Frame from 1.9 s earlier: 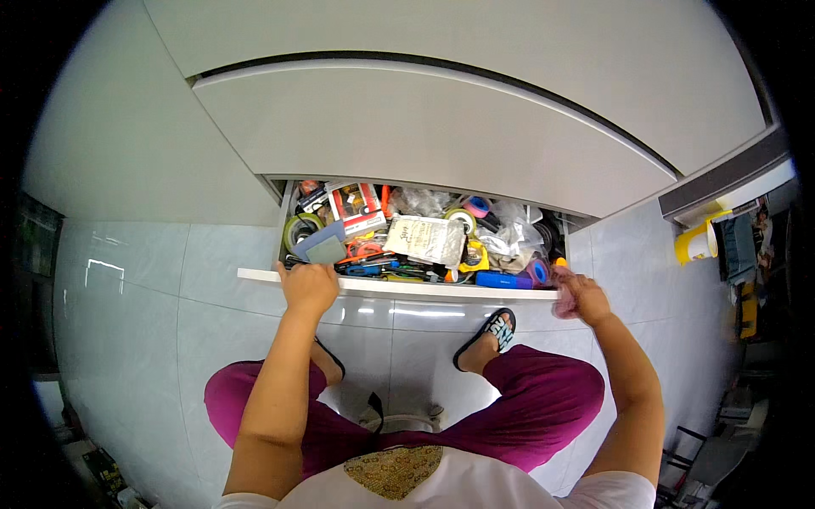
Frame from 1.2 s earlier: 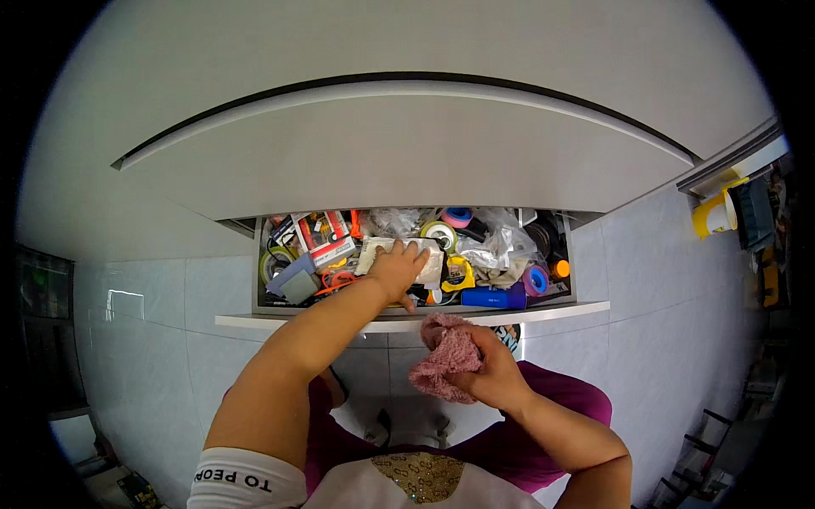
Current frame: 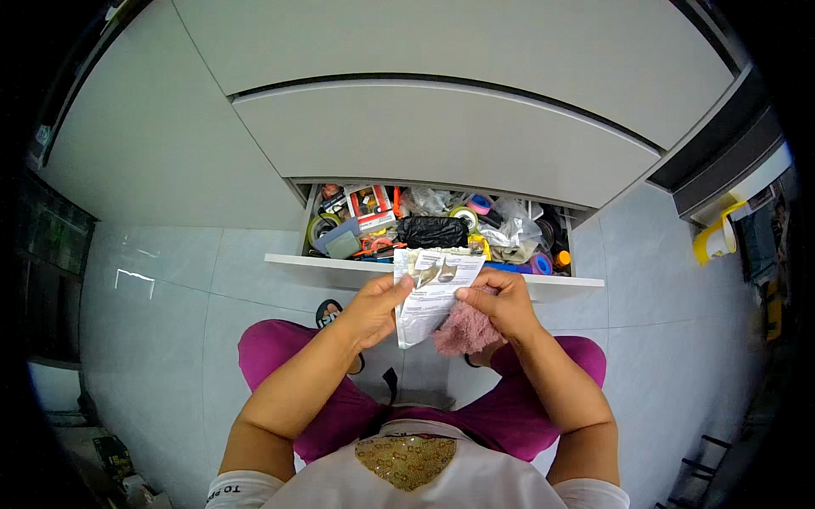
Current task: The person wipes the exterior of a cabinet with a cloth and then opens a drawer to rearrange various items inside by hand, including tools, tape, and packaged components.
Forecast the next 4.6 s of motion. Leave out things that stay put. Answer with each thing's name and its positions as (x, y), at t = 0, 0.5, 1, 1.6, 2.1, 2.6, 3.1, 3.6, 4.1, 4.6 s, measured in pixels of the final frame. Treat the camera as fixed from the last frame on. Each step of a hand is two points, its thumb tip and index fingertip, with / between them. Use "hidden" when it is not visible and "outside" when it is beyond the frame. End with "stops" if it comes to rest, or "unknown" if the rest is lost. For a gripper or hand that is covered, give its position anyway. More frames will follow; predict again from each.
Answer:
pink fluffy cloth: (465, 330) (509, 313) (472, 393) (444, 370) (476, 354) (508, 336) (539, 316) (600, 351) (553, 362) (561, 283)
white plastic pouch with barcode label: (427, 290) (412, 284) (356, 275) (452, 283) (443, 347) (453, 342) (495, 335) hidden hidden hidden
flat packet of small components: (436, 293) (432, 356) (443, 395) (432, 352) (432, 369) (431, 386) (499, 385) (608, 307) (548, 328) hidden
left hand: (408, 277)/(429, 273) (396, 274)/(415, 275) (354, 239)/(368, 234) (399, 311)/(433, 282) (425, 340)/(441, 317) (421, 327)/(437, 310) (455, 317)/(475, 309) (518, 323)/(524, 293) (508, 315)/(511, 302) (550, 294)/(540, 260)
right hand: (460, 295)/(463, 292) (480, 355)/(473, 351) (467, 381)/(463, 363) (448, 350)/(447, 339) (458, 349)/(461, 318) (465, 361)/(457, 352) (511, 370)/(514, 359) (607, 329)/(611, 324) (566, 340)/(567, 339) (582, 268)/(574, 257)

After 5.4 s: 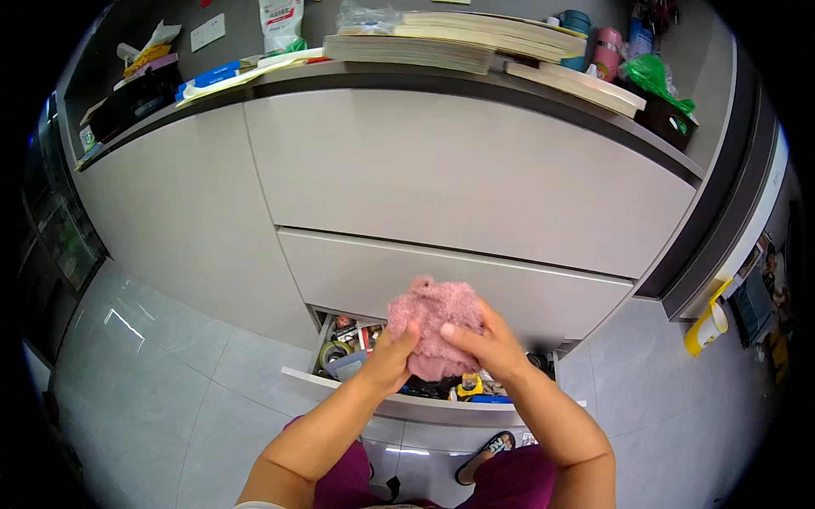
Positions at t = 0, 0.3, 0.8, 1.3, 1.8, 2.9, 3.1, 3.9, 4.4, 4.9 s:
pink fluffy cloth: (436, 327) (369, 323) (322, 46) hidden hidden hidden hidden hidden hidden hidden
black plastic bag bundle: (430, 367) (430, 367) (430, 367) (430, 367) (424, 370) (547, 448) (532, 462) stops
bunch of pens and orange tools: (386, 373) (386, 373) (386, 373) (386, 373) (393, 374) (384, 380) (383, 380) (465, 363) (566, 371) (536, 473)
left hand: (414, 320)/(431, 297) (353, 296)/(357, 285) (312, 7)/outside (323, 118)/(298, 92) (389, 384)/(387, 367) (378, 387)/(386, 374) (379, 385)/(385, 372) (472, 346)/(466, 342) (527, 369)/(514, 345) (430, 395)/(415, 400)
right hand: (443, 332)/(442, 298) (403, 382)/(419, 328) (403, 413)/(402, 381) (422, 394)/(424, 377) (441, 382)/(447, 361) (550, 454)/(550, 448) (537, 461)/(530, 462) (494, 378)/(497, 358) (547, 388)/(560, 363) (524, 473)/(539, 472)

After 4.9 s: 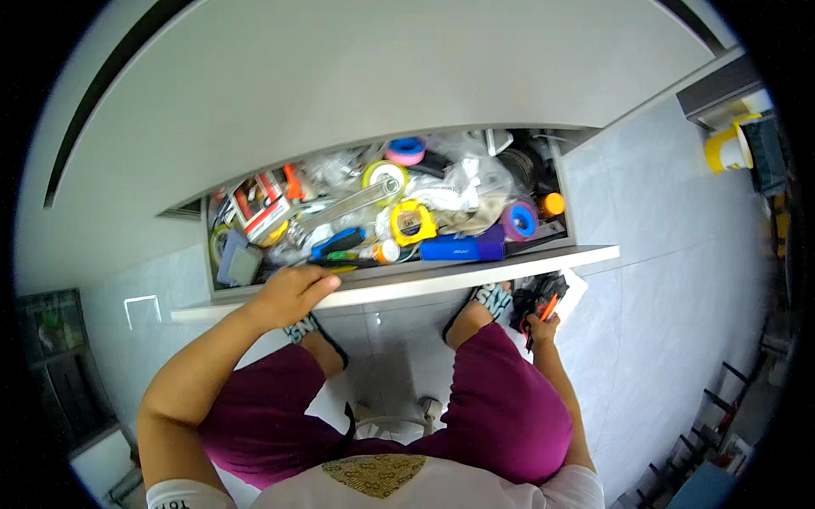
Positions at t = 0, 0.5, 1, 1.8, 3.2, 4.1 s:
silver wrench and blue-handled tool bunch: (346, 206) (346, 206) (346, 206) (344, 218) (446, 438) (418, 330)
left hand: (338, 281)/(328, 287) (317, 276)/(316, 229) (329, 271)/(329, 209) (330, 261)/(332, 228) (374, 433)/(382, 406) (401, 328)/(400, 313)
right hand: (531, 313)/(550, 308) (479, 259)/(477, 245) (367, 257)/(352, 195) (365, 245)/(360, 217) (468, 366)/(441, 336) (407, 264)/(404, 249)

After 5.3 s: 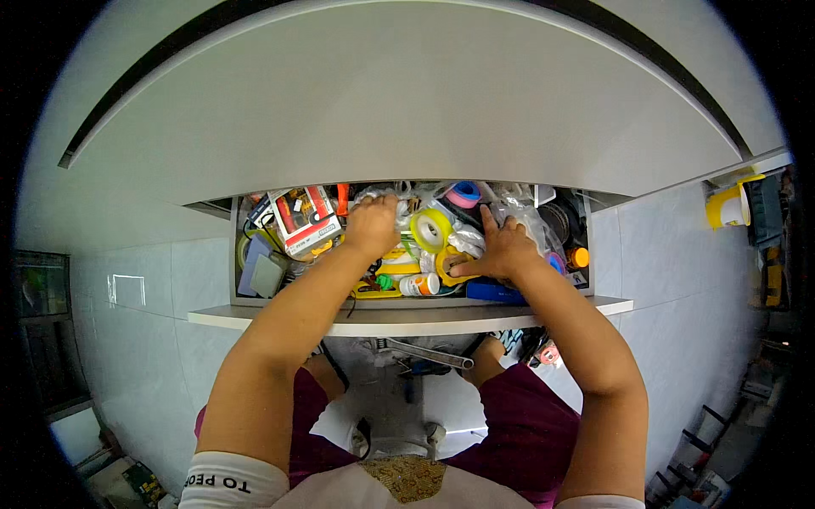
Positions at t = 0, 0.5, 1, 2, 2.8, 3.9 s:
small crumpled clear plastic bag: (378, 197) (374, 238) (338, 260) (389, 388) hidden (397, 392)
large clear bag with green-handled tool: (513, 216) (506, 225) (494, 227) (492, 402) hidden (452, 428)
blue and purple box: (493, 291) (493, 291) (493, 291) (493, 291) (493, 291) (504, 271)
left hand: (391, 231)/(387, 205) (371, 274)/(368, 255) (329, 308)/(324, 288) (353, 423)/(361, 402) (397, 426)/(404, 422) (459, 286)/(468, 240)
right hand: (461, 277)/(488, 207) (458, 276)/(481, 227) (456, 273)/(475, 232) (535, 410)/(539, 375) (427, 420)/(421, 392) (536, 273)/(521, 237)

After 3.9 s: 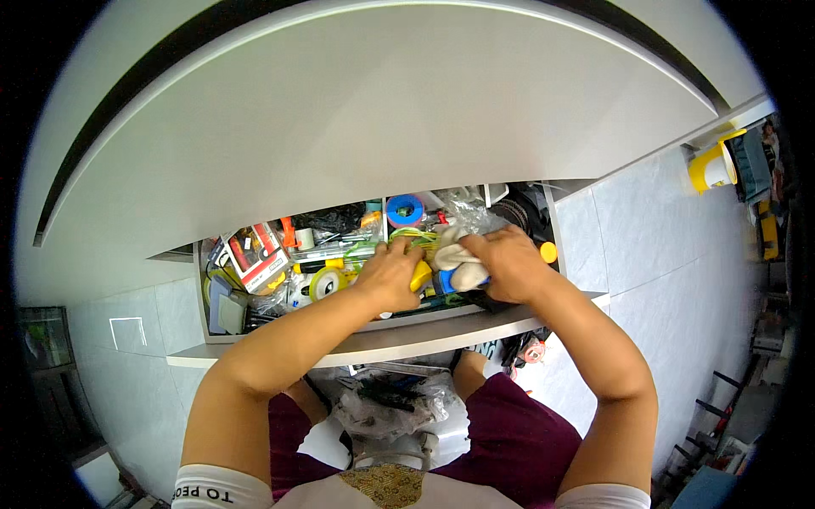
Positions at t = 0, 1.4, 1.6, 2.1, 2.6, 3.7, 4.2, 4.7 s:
yellow tape measure: (419, 275) (547, 384) (532, 346) (533, 358) hidden hidden hidden hidden
blue and purple box: (453, 281) (520, 343) stops
clear packet with white part: hidden (615, 321) (564, 337) (551, 350) (563, 343) (563, 343) (563, 343) hidden
green plastic ribbon: (414, 238) (511, 299) (495, 298) (493, 302) (512, 310) stops
stack of black discs with plastic wrap: (520, 214) (520, 214) (520, 214) (520, 214) (519, 211) (593, 249) (662, 330) hidden
clear plastic bag of small parts: hidden (463, 205) (463, 205) (463, 205) (463, 205) (461, 203) (550, 267) (637, 343)
translucent white plastic case: hidden hidden hidden hidden hidden hidden (491, 210) (477, 289)
pink and blue tape roll: (405, 210) (405, 210) (405, 210) (405, 210) (405, 210) (393, 217) (401, 243) (409, 273)
left hand: (411, 301)/(417, 251) (536, 395)/(561, 359) (534, 360)/(529, 339) (533, 372)/(531, 353) (482, 285)/(494, 260) (453, 224)/(460, 215) (510, 266)/(524, 255) (619, 367)/(629, 359)
right hand: (490, 278)/(467, 243) (594, 341)/(600, 325) (555, 349)/(560, 344) (535, 365)/(551, 366) (531, 240)/(559, 197) (609, 253)/(598, 246) (679, 343)/(669, 316) (579, 347)/(567, 336)

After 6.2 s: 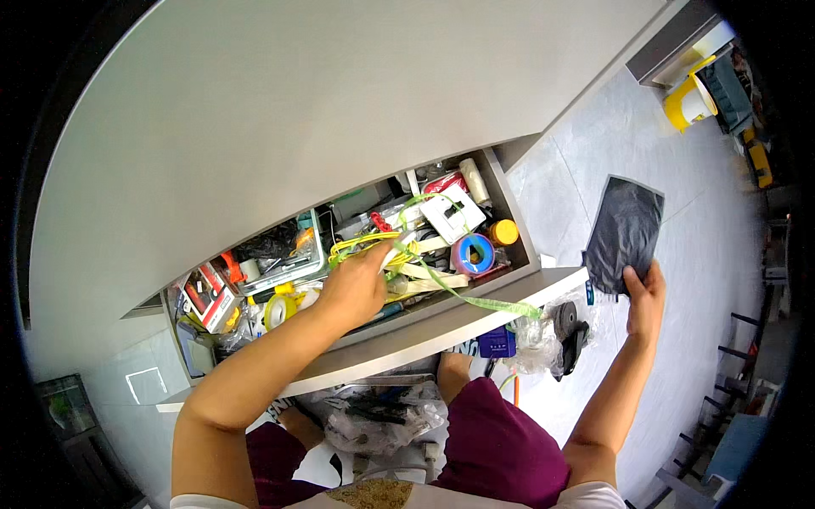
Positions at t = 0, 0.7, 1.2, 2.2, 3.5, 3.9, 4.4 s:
green plastic ribbon: (465, 296) (465, 296) (465, 296) hidden (708, 351) (574, 299) (589, 295)
flat black and white packet: (624, 235) (581, 325) (579, 314) hidden hidden hidden hidden
translucent white plastic case: (396, 248) (515, 315) hidden hidden hidden hidden hidden
white socket plate: (452, 213) (452, 213) (452, 213) (404, 253) (617, 478) (556, 361) (571, 375)
black plastic bracket: hidden hidden hidden (357, 228) (624, 352) (555, 307) (593, 366)
white switch box and roll: (474, 181) (474, 181) (471, 168) (449, 180) (728, 431) (587, 310) (577, 346)
left hand: (385, 276)/(391, 246) (525, 322)/(524, 294) (428, 184)/(393, 177) (395, 273)/(396, 239) (579, 450)/(628, 443) (540, 357)/(556, 352) (489, 367)/(502, 336)
right hand: (623, 271)/(625, 253) (595, 336)/(603, 305) (460, 215)/(471, 180) (457, 209)/(457, 196) (716, 433)/(732, 407) (563, 349)/(571, 338) (622, 324)/(642, 308)

